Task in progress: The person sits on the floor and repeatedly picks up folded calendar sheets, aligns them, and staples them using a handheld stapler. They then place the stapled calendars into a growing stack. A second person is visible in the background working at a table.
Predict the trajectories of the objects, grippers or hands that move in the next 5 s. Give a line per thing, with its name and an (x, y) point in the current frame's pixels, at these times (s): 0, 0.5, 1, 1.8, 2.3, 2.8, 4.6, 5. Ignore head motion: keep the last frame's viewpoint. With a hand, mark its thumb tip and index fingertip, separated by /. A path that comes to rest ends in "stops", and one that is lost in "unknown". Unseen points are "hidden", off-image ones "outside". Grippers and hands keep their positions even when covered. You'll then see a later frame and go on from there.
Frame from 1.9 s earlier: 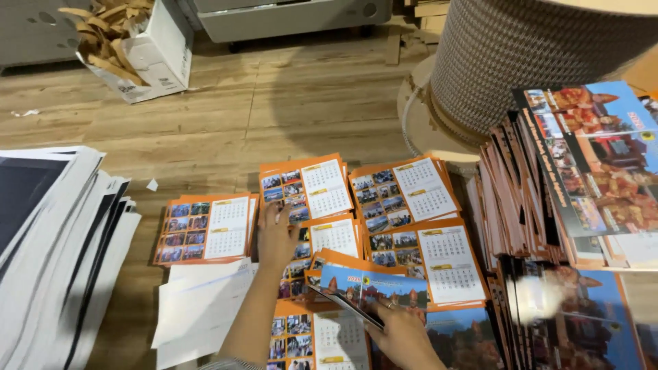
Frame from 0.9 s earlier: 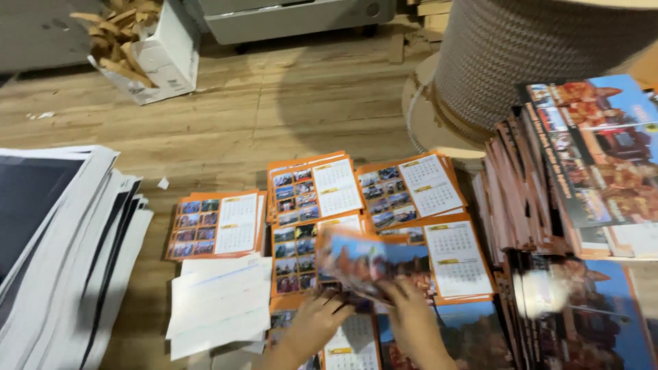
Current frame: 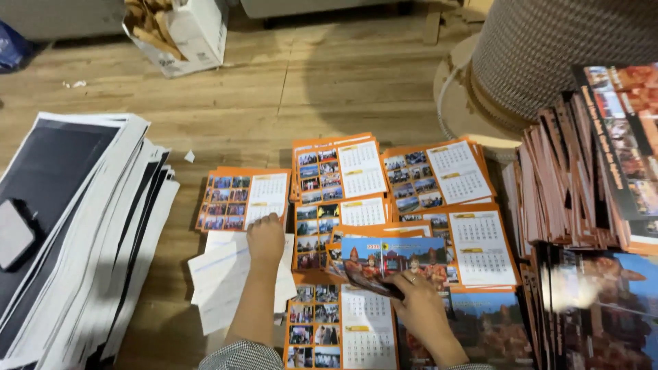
calendar sheet set with blue cover: (391, 265) (419, 234) (344, 290) (352, 290) (466, 289) (445, 270) (353, 322) (370, 315)
orange calendar page with photos: (243, 201) (324, 269) hidden hidden hidden hidden hidden hidden
white year planner sheet: (234, 283) (234, 283) (234, 283) (246, 266) (242, 261) (308, 304) hidden hidden
left hand: (268, 226)/(272, 227) (348, 310)/(344, 311) (284, 319)/(278, 326) (221, 316)/(227, 312) (226, 306)/(236, 294) (292, 352)/(290, 348) unknown
right hand: (393, 300)/(385, 280) (427, 274)/(425, 261) (373, 335)/(352, 311) (362, 329)/(370, 320) (463, 323)/(474, 316) (444, 330)/(456, 324) (405, 339)/(403, 327) (450, 352)/(455, 342)

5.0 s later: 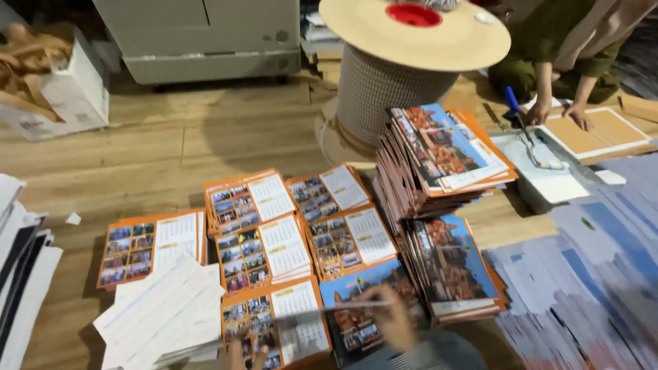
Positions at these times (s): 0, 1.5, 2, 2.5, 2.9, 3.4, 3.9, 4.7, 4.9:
calendar sheet set with blue cover: (303, 321) (453, 261) stops
calendar sheet set with blue cover: (368, 308) (368, 308) (368, 308) (368, 308) (371, 303) (376, 221) (352, 236) (373, 207) (377, 202)
right hand: (367, 311)/(369, 302) (529, 164)/(560, 137) (537, 164)/(548, 155) (379, 329)/(368, 321) (372, 355)/(363, 317) (391, 229)/(387, 217) (356, 264)/(349, 252) (377, 235)/(384, 246) (386, 230)/(389, 228)

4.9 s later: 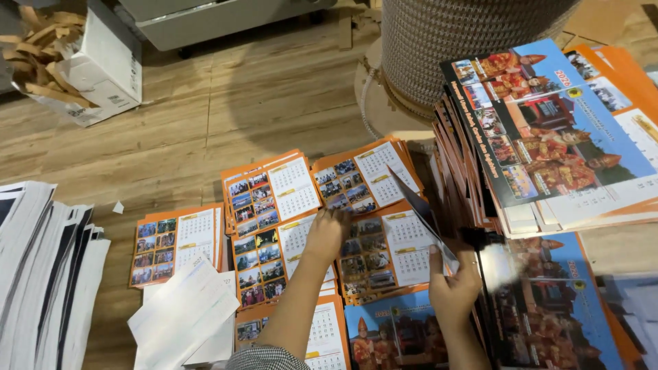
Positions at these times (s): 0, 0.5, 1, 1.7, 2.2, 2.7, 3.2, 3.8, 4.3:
calendar sheet set with blue cover: (422, 216) (397, 231) (293, 317) (316, 301) (389, 248) (324, 259) (350, 249) (368, 236) (333, 289)
left hand: (333, 232)/(348, 218) (363, 245)/(372, 235) outside/(274, 369) (247, 314)/(243, 293) (269, 302)/(278, 290) (305, 331)/(316, 331) (276, 311)/(277, 294) (276, 307)/(283, 297) (333, 319)/(322, 312)
right hand: (435, 251)/(441, 246) (398, 274)/(396, 246) (319, 339)/(294, 321) (336, 319)/(346, 323) (398, 257)/(406, 242) (360, 298)/(335, 273) (377, 282)/(368, 262) (389, 263)/(395, 279) (353, 334)/(334, 301)

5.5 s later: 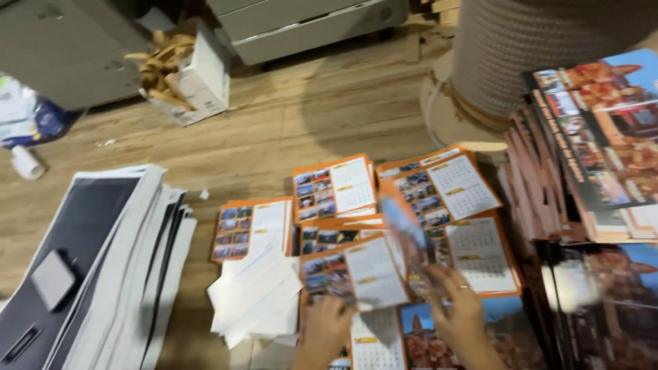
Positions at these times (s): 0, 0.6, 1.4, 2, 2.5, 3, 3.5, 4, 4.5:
calendar sheet set with blue cover: (406, 231) (380, 295) (379, 298) (383, 261) (340, 294) (348, 296) (438, 254) (335, 315) (339, 342)
orange calendar page with photos: (251, 230) (251, 230) (253, 231) (318, 289) hidden hidden hidden hidden hidden
white year planner sheet: (254, 294) (257, 298) (246, 307) (246, 307) (246, 307) (252, 311) (296, 284) hidden hidden
left hand: (351, 312)/(345, 314) (278, 295)/(254, 275) (271, 261)/(276, 261) (338, 330)/(334, 325) (302, 328)/(305, 325) (275, 348)/(252, 315) (283, 327)/(284, 314) (258, 332)/(280, 339) (304, 341)/(296, 327)
right hand: (430, 288)/(426, 268) (395, 323)/(376, 310) (400, 332)/(383, 321) (411, 296)/(410, 285) (358, 336)/(344, 306) (369, 322)/(352, 307) (437, 295)/(436, 311) (368, 345)/(345, 330) outside/(341, 359)

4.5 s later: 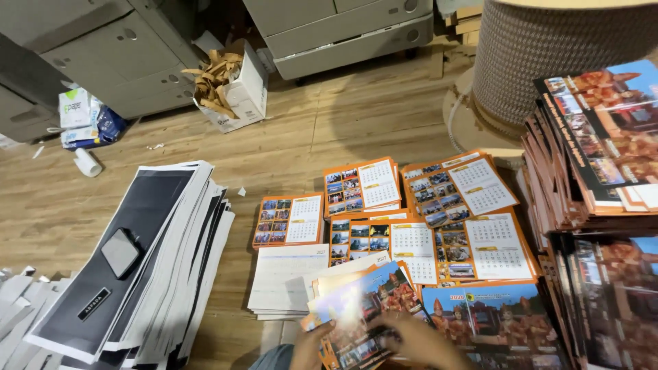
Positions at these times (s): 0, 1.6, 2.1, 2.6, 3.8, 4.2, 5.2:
calendar sheet set with blue cover: (365, 317) (585, 304) (648, 309) (643, 315) stops
calendar sheet set with blue cover: (488, 327) (488, 327) (488, 327) (488, 327) (488, 327) (488, 327) (478, 317)
left hand: (334, 314)/(325, 305) (339, 317)/(325, 301) (357, 319)/(343, 296) outside/(393, 319) (425, 261)/(425, 244) (433, 235)/(428, 220) (469, 356)/(459, 357)
right hand: (383, 345)/(367, 330) (646, 348)/outside outside (557, 294)/(558, 281) (488, 252)/(484, 246) (495, 252)/(493, 247) (526, 250)/(518, 248)

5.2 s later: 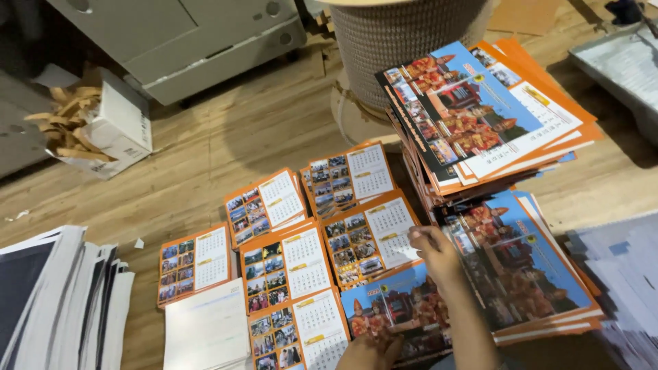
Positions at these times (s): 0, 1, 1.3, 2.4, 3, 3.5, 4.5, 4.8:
calendar sheet set with blue cover: (396, 308) (370, 246) (375, 245) (390, 216) (379, 221) (322, 271) (310, 345) (309, 343)
left hand: (396, 349)/(388, 354) (340, 287)/(346, 274) (340, 287)/(351, 285) (324, 217)/(333, 210) (342, 231)/(349, 221) (303, 350)/(287, 326) outside outside
right hand: (416, 235)/(411, 233) (374, 276)/(362, 262) (366, 274)/(364, 262) (397, 237)/(396, 238) (404, 248)/(406, 228) (366, 292)/(341, 276) outside/(312, 356) outside/(311, 358)

